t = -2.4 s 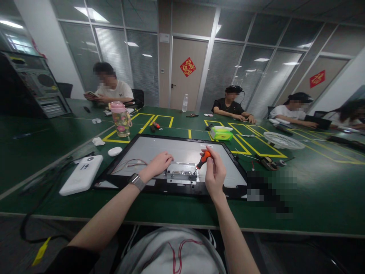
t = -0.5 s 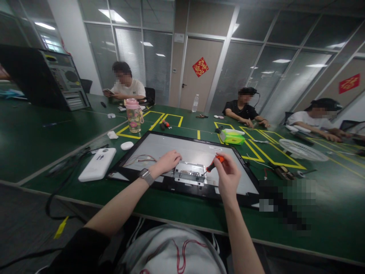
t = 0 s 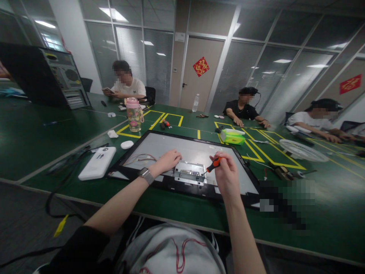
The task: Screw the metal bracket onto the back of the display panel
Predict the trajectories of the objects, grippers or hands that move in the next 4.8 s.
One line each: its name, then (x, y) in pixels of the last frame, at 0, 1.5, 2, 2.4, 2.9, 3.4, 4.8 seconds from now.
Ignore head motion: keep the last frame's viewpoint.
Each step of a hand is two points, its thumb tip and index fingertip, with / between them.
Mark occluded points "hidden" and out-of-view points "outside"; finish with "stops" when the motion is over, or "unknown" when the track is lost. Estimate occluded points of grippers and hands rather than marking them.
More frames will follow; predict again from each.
right hand: (222, 158)/(218, 156) (218, 159)/(218, 153) (223, 157)/(220, 152) (223, 158)/(219, 151) (224, 157)/(219, 151) stops

